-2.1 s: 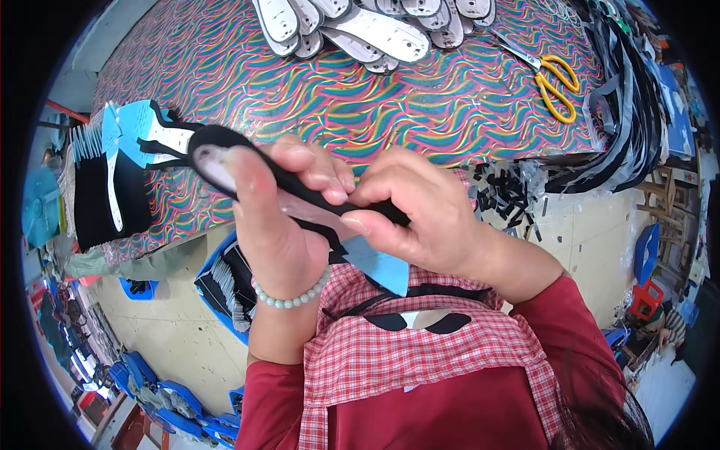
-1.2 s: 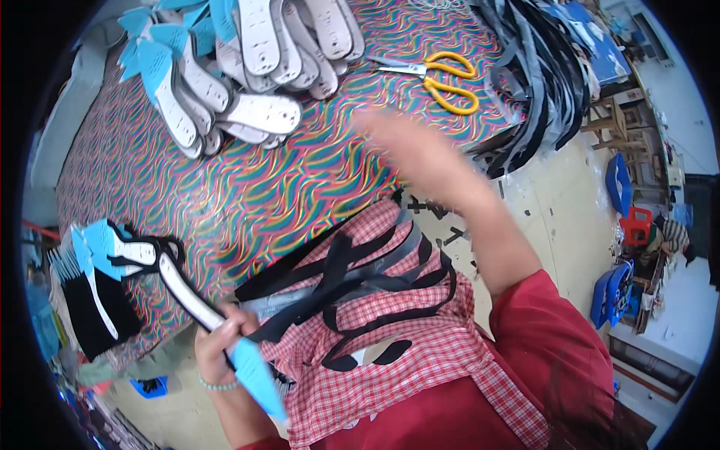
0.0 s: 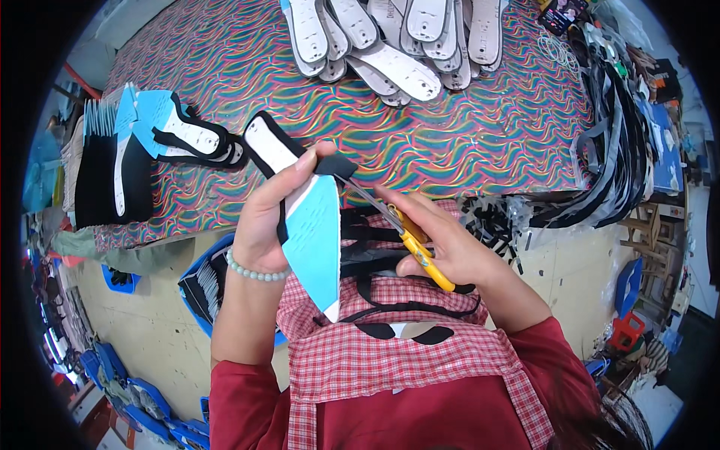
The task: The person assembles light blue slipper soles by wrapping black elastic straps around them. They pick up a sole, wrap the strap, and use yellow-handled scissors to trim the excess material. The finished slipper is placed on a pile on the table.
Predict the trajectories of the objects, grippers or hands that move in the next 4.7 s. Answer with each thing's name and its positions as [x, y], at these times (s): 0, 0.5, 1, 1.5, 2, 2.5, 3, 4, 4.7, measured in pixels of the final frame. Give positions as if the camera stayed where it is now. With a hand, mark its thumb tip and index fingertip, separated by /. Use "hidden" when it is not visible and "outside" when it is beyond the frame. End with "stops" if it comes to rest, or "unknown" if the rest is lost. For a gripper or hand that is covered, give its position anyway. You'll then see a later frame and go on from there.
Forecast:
yellow-handled scissors: [407, 234] [428, 228] [534, 122] [552, 117] stops
blue-tipped white sole: [299, 202] [320, 200] [292, 155] [319, 197] [311, 283] [177, 126] stops
blue-tipped white sole: hidden hidden hidden hidden hidden hidden [246, 36] [277, 12] [307, 177]
blue-tipped white sole: hidden hidden hidden hidden hidden hidden hidden [344, 24] [345, 53]
long black elastic strap: [340, 169] [371, 170] [371, 158] [371, 158] [371, 158] [378, 171] [368, 171] [366, 219] [390, 234]
left hand: [299, 155]/[327, 145] [325, 152]/[357, 146] [329, 139]/[349, 147] [273, 154]/[316, 97] [223, 355]/[286, 235] [275, 59]/[262, 42] [234, 26]/[244, 13] outside [313, 171]/[310, 149]
right hand: [392, 279]/[383, 188] [414, 268]/[408, 176] [540, 149]/[550, 120] [381, 209]/[392, 210] [341, 246]/[337, 239] [359, 108]/[357, 98] [350, 55]/[335, 44] [342, 132]/[339, 122] [353, 207]/[351, 195]

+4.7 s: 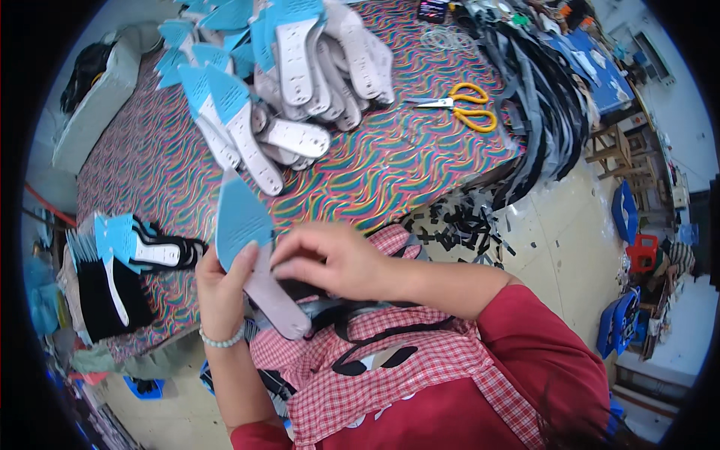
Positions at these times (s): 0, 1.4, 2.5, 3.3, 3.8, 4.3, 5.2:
blue-tipped white sole: [254, 256] [236, 276] [256, 227] [195, 289] [265, 266] [281, 305] [265, 310]
long black elastic strap: [302, 287] [280, 275] [274, 212] [274, 278] [295, 241] [294, 266] [308, 297]
left hand: [256, 251]/[249, 233] [247, 269]/[266, 215] [279, 227]/[277, 208] [175, 262]/[193, 257] [275, 275]/[266, 264] [298, 297]/[297, 265] [275, 295]/[292, 261]
right hand: [287, 271]/[283, 262] [284, 262]/[279, 266] [304, 250]/[312, 241] [297, 287]/[281, 250] [315, 249]/[304, 227] [320, 261]/[308, 236] [315, 282]/[305, 280]

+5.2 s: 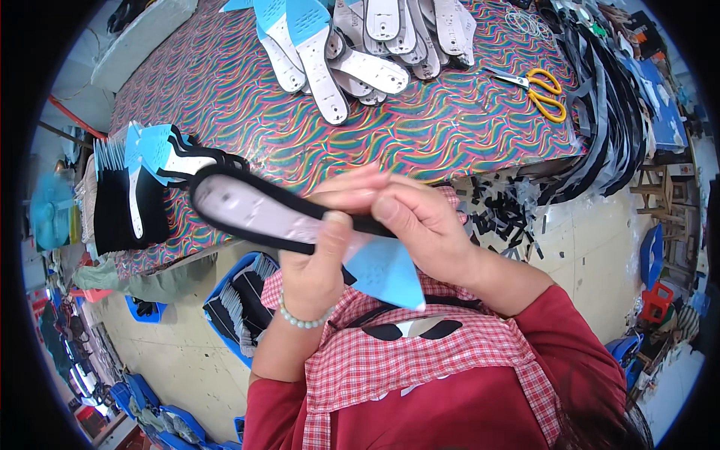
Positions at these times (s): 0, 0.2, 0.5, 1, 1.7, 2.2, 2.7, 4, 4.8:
yellow-handled scissors: [531, 87] [531, 87] [531, 87] [526, 91] [393, 232] [508, 112] [513, 100] stops
blue-tipped white sole: [309, 231] [292, 231] [289, 213] [97, 286] [295, 202] [294, 164] [316, 200] [189, 154] [189, 154]
blue-tipped white sole: [315, 58] [315, 58] [315, 58] [315, 58] [315, 58] [315, 58] [315, 58] [276, 96] [266, 195]
long black elastic strap: [366, 223] [353, 209] [357, 226] [211, 301] [334, 175] [368, 141] [368, 141] [382, 167] [345, 186]
left hand: [330, 211]/[354, 182] [325, 204]/[325, 180] [328, 225]/[325, 207] [97, 270]/[97, 242] [290, 162]/[306, 151] [317, 140]/[335, 144] [198, 158]/[257, 97] [290, 67]/[281, 44] [248, 168]/[250, 147]
right hand: [373, 211]/[360, 210] [373, 217]/[367, 215] [373, 247]/[362, 226] [550, 110]/[540, 75] [374, 268]/[362, 196] [521, 135]/[526, 94] [372, 204]/[383, 203] [370, 80]/[368, 71] [328, 163]/[315, 167]

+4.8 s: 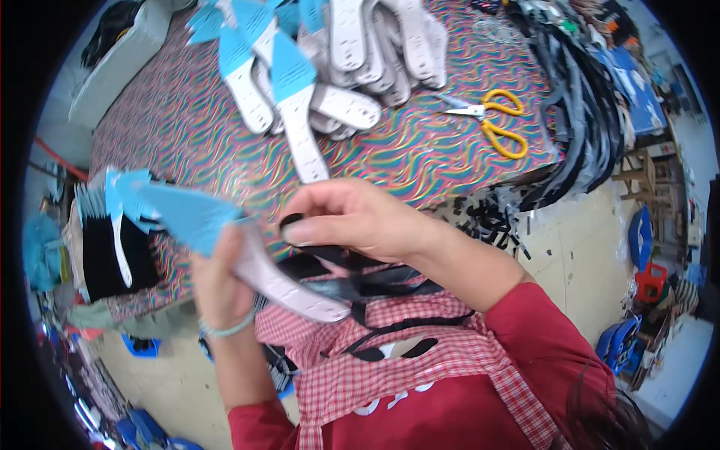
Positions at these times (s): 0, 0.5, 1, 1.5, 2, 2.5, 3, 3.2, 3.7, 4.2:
blue-tipped white sole: [242, 250] [285, 239] [271, 253] [246, 262] [305, 183] [296, 182] [219, 237] [219, 243] [313, 254] [288, 263]
long black elastic strap: [315, 242] [338, 238] [318, 256] [297, 250] [329, 191] [330, 225] [315, 236] [316, 242] [340, 238] [311, 237]
left hand: [220, 225]/[220, 201] [289, 227]/[286, 212] [272, 238]/[282, 185] [232, 242]/[258, 176] [295, 171]/[300, 144] [306, 198]/[318, 173] [224, 218]/[260, 213] [198, 224]/[222, 224] [313, 262]/[308, 235] [284, 243]/[285, 200]
right hand: [296, 222]/[284, 224] [324, 220]/[323, 202] [311, 248]/[306, 241] [325, 267]/[316, 252] [341, 233]/[354, 221] [321, 178]/[321, 171] [337, 237]/[318, 199] [334, 262]/[326, 228] [360, 261]/[347, 230] [331, 246]/[323, 231]

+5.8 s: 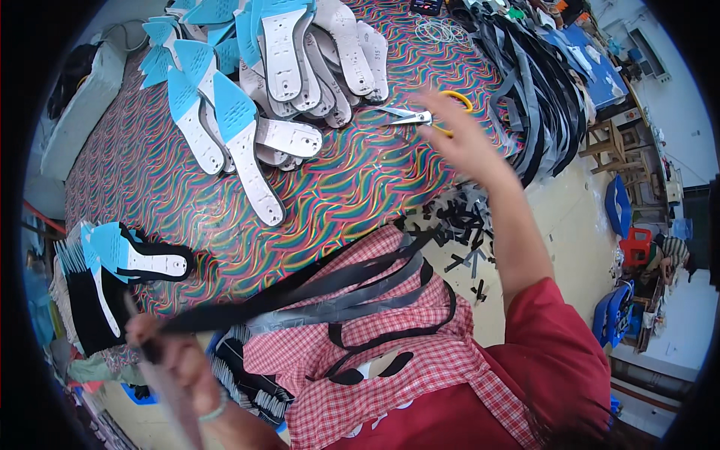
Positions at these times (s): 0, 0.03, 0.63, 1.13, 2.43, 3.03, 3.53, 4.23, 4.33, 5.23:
yellow-handled scissors: [428, 117] [423, 116] [417, 144] [451, 197] [443, 130] stops
blue-tipped white sole: [163, 377] [154, 397] [109, 366] [233, 258] [241, 278] [192, 383] [119, 255] stops
blue-tipped white sole: [243, 148] [243, 148] [243, 148] [243, 148] [243, 148] [243, 148] [243, 148] [251, 298] [248, 298] [258, 292]
long black elastic strap: [248, 308] [223, 305] [208, 232] [250, 228] [275, 232] [275, 232] [265, 252] [284, 299] [276, 302] [278, 318]
left hand: [152, 348]/[158, 333] [132, 354]/[132, 341] [89, 329]/[85, 309] [212, 232]/[228, 215] [234, 268]/[236, 221] [220, 427]/[202, 386] [214, 194]/[187, 164] [237, 279]/[234, 263] [238, 283]/[236, 270] [264, 292]/[251, 259]
right hand: [406, 153]/[394, 131] [423, 133]/[416, 107] [438, 165]/[443, 132] [429, 231]/[424, 179] [305, 272]/[312, 265] [300, 279]/[291, 264] [319, 259]/[310, 253] [272, 270]/[268, 259] [269, 276]/[267, 261] [289, 284]/[283, 272]

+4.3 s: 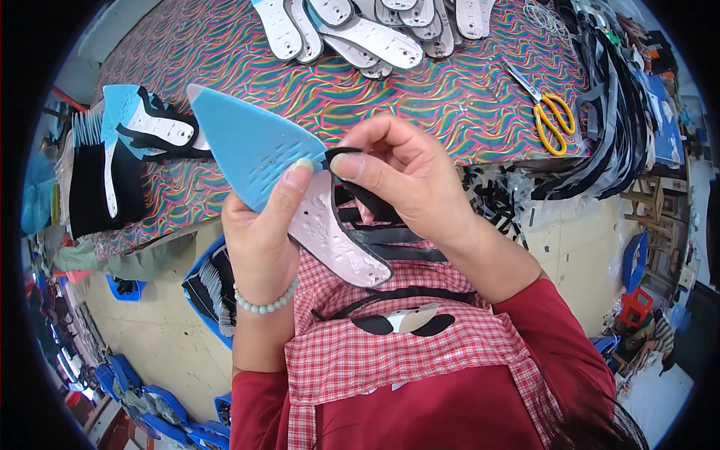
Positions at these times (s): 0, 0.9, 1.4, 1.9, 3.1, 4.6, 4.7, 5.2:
blue-tipped white sole: [292, 191] [318, 184] [257, 198] [326, 140] [230, 168] [298, 232] [295, 229] [309, 191]
long black elastic strap: [362, 191] [373, 207] [321, 175] [354, 134] [346, 170] [350, 200] [330, 185] [366, 161]
left hand: [292, 167]/[293, 153] [331, 182]/[337, 134] [247, 178]/[292, 107] [322, 90]/[336, 77] [189, 131]/[217, 134] [318, 246]/[308, 234] [316, 235]/[315, 225] [310, 156]/[321, 122]
right hand: [345, 165]/[344, 150] [372, 180]/[370, 163] [350, 207]/[344, 187] [358, 182]/[368, 175] [351, 212]/[353, 163] [371, 185]/[338, 146] [377, 174]/[349, 130] [335, 183]/[344, 163]

